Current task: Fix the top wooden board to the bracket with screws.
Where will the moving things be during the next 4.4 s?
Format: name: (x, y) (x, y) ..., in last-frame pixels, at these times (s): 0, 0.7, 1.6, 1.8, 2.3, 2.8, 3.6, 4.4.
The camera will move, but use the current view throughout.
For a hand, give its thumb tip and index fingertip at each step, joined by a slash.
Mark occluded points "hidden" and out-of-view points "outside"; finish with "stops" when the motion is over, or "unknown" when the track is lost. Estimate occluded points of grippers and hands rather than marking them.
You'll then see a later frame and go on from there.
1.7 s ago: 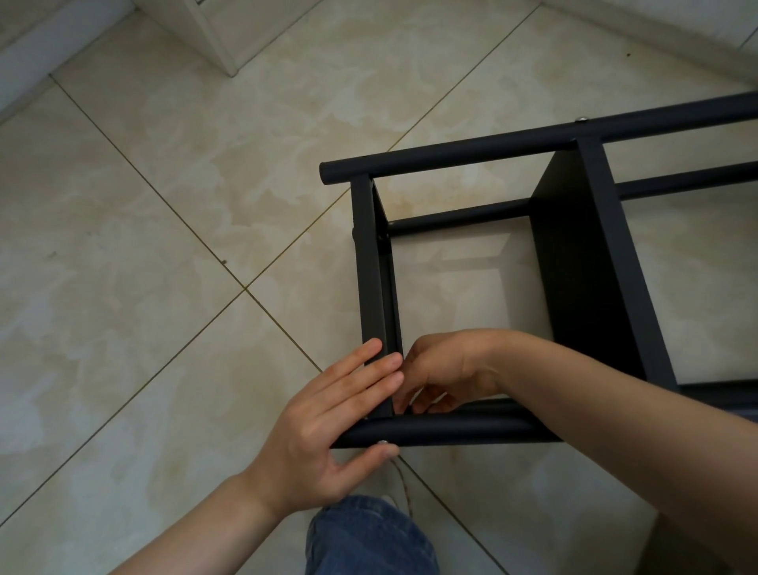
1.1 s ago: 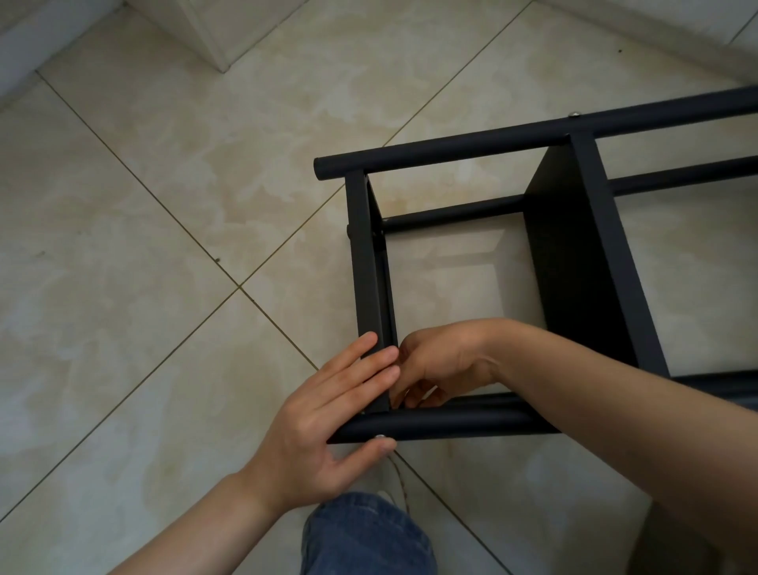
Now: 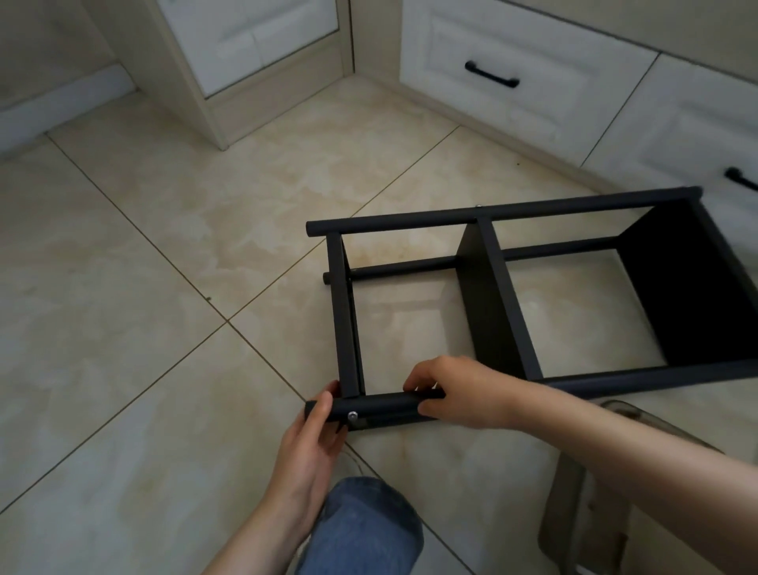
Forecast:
black three-tier shelf rack: (500, 302) (507, 294) (540, 179) (528, 129) (527, 67) hidden (669, 200) (606, 198)
left hand: (333, 401)/(344, 385) (351, 379)/(355, 357) (343, 32)/(349, 47) outside unknown
right hand: (416, 404)/(399, 388) (448, 385)/(418, 368) (473, 199)/(438, 163) (477, 130)/(443, 74) (444, 79)/outside outside outside unknown

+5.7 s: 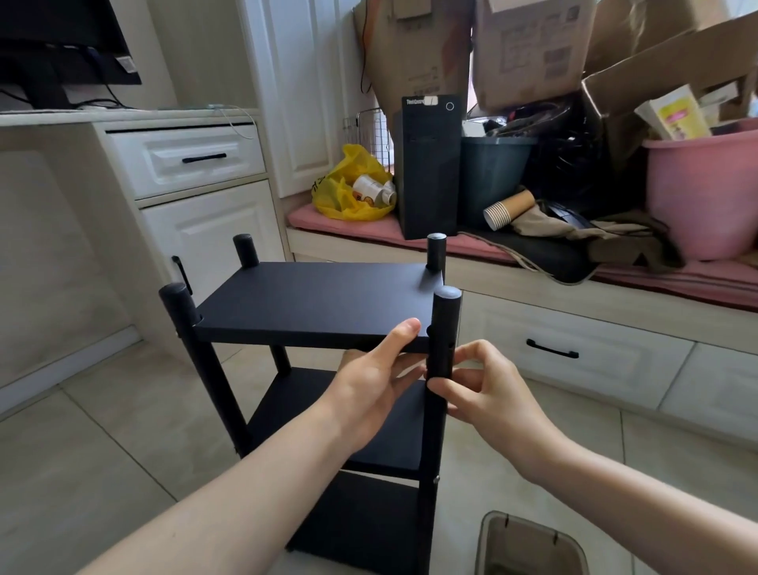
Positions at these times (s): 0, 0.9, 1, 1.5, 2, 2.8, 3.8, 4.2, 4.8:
black three-tier shelf rack: (343, 417) (374, 433) (373, 432) (366, 424) (373, 423) (377, 409) (400, 420) (397, 423) (396, 428)
left hand: (414, 323)/(433, 339) (367, 315)/(390, 348) (357, 310)/(381, 341) (263, 286)/(264, 285) (361, 372)/(342, 298) (312, 338)/(303, 368) (400, 329)/(421, 332) (401, 330)/(422, 332) (401, 335)/(418, 330)
right hand: (427, 381)/(442, 365) (364, 403)/(393, 385) (373, 387)/(399, 381) (436, 349)/(432, 325) (445, 345)/(437, 328) (419, 371)/(424, 353) (420, 379)/(419, 376) (420, 378)/(424, 370) (460, 408)/(459, 409)

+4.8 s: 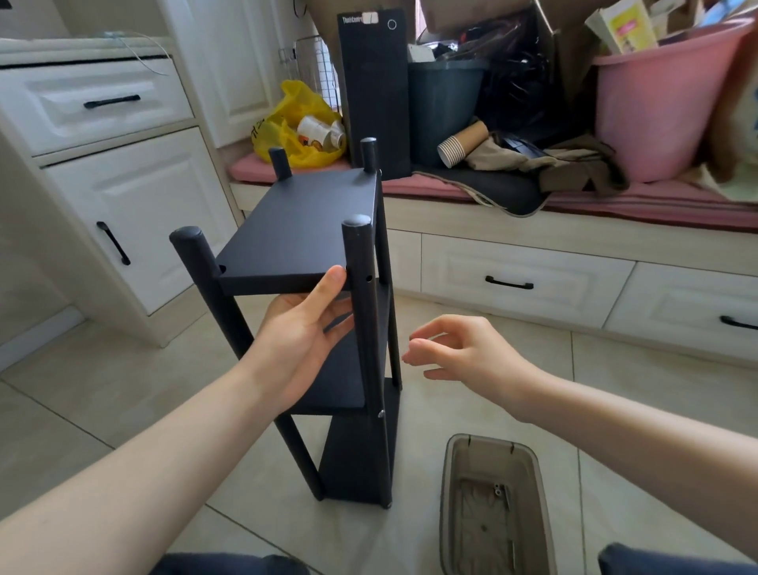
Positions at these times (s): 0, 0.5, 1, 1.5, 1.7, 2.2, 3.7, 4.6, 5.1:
black three-tier shelf rack: (343, 368) (335, 380) (339, 381) (346, 372) (353, 367) (365, 357) (350, 373) (334, 367) (330, 371)
translucent gray plastic bin: (494, 510) (494, 510) (475, 518) (447, 510) stops
silver screw: (506, 496) (506, 496) (506, 496) hidden hidden hidden (400, 350) (373, 286) (374, 286)
left hand: (339, 272)/(360, 267) (349, 288)/(361, 283) (349, 291)/(359, 282) (350, 290)/(361, 281) (355, 291)/(367, 280) (353, 291)/(366, 282) (339, 271)/(358, 267) (339, 268)/(359, 258) (343, 276)/(364, 264)
right hand: (410, 341)/(410, 343) (453, 501)/(467, 508) (419, 539)/(438, 528) (440, 510)/(443, 520) (456, 502)/(460, 501) (455, 501)/(452, 490) (398, 352)/(408, 344) (367, 316)/(392, 303) (372, 309)/(398, 302)

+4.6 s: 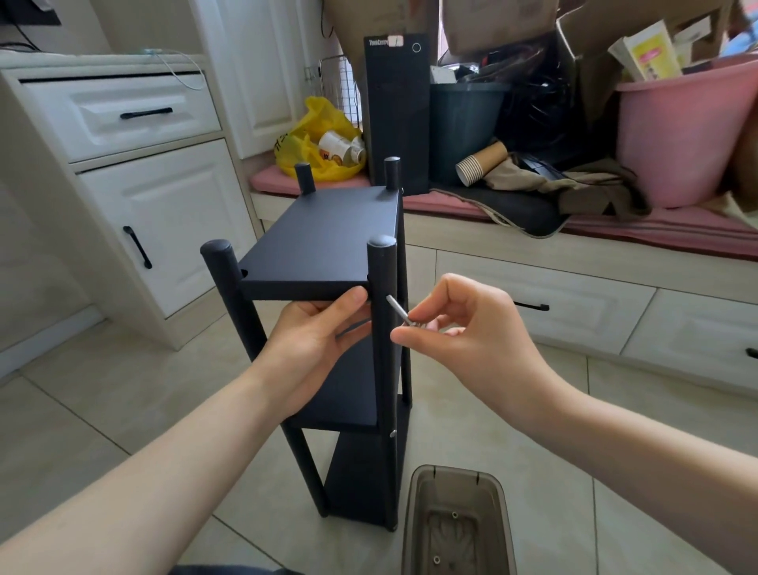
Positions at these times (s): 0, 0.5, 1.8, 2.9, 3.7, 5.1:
right hand: (388, 336)/(414, 325) (392, 329)/(419, 324) (385, 307)/(404, 306) (378, 309)/(400, 304) (399, 303)/(398, 299) (397, 303)/(397, 298)

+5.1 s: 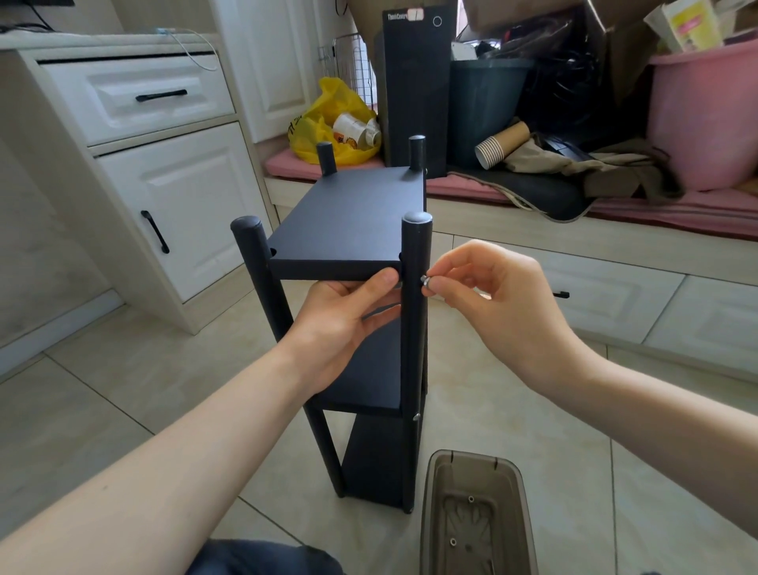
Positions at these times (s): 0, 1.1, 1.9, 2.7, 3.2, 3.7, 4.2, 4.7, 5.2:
black three-tier shelf rack: (374, 371) (376, 372) (372, 372) (373, 372) (378, 373) (384, 373) (389, 364) (401, 353) (390, 365)
left hand: (392, 270)/(411, 259) (393, 276)/(407, 263) (407, 264)/(380, 249) (420, 275)/(410, 234) (420, 277)/(403, 242) (417, 274)/(403, 257) (420, 271)/(409, 250) stops
right hand: (427, 283)/(428, 277) (422, 282)/(431, 279) (417, 279)/(421, 240) (399, 249)/(386, 269) (443, 285)/(427, 298) (467, 481)/(471, 485) (453, 531)/(446, 530) (455, 544)/(443, 520) (461, 519)/(447, 523)

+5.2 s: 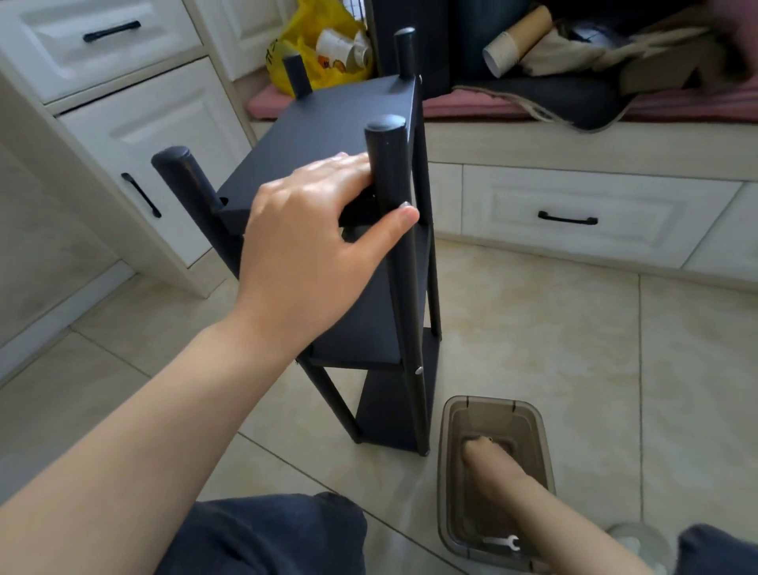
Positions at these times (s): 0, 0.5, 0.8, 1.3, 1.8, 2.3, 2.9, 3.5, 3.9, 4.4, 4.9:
black three-tier shelf rack: (373, 320) (336, 333) (312, 308) (253, 286) (301, 316) (338, 332) (342, 336) (345, 346) (347, 347) (350, 348) (355, 348)
silver screw: (405, 206) (383, 205) (320, 253) (248, 307) (198, 344) (264, 405) (275, 436) (273, 436) (274, 436) (279, 450) (282, 452)
left hand: (405, 202)/(393, 178) (377, 206)/(365, 166) (302, 180)/(300, 170) (157, 193)/(157, 203) (196, 346)/(203, 336) (263, 407)/(265, 396) (273, 441)/(274, 430) (276, 435)/(264, 437) (279, 437)/(265, 440) (284, 445)/(267, 440) (290, 445)/(285, 406)
right hand: (479, 460)/(465, 465) (441, 325)/(437, 334) (378, 280)/(370, 292) (293, 263)/(289, 273) (315, 318)/(315, 326) (347, 349)/(349, 356) (317, 363)/(316, 364) (273, 331)/(276, 332) (270, 323)/(272, 325) (267, 331)/(269, 333) (270, 335)/(270, 335)

